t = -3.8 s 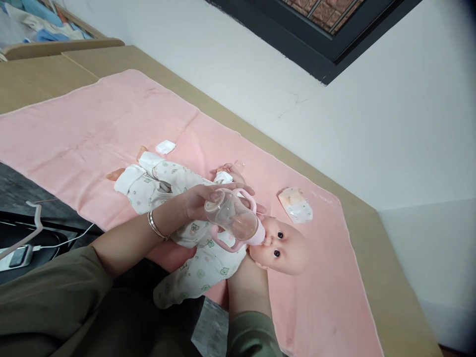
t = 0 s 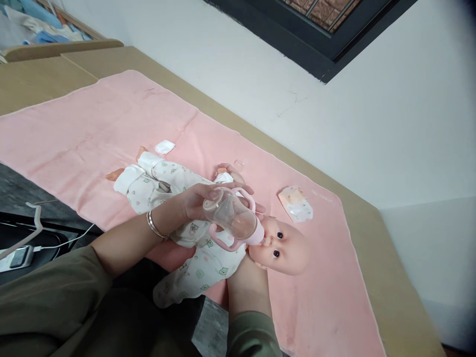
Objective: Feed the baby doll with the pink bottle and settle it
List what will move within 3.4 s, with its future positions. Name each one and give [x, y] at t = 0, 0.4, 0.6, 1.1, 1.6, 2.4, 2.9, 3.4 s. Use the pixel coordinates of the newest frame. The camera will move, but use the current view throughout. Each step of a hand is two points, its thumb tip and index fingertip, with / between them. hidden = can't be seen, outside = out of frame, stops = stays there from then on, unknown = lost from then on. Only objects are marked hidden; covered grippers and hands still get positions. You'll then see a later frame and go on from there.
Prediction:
right hand: [271, 268]/[263, 262] [260, 261]/[257, 256] [272, 268]/[267, 267] [272, 268]/[286, 265] [274, 268]/[286, 262] unknown

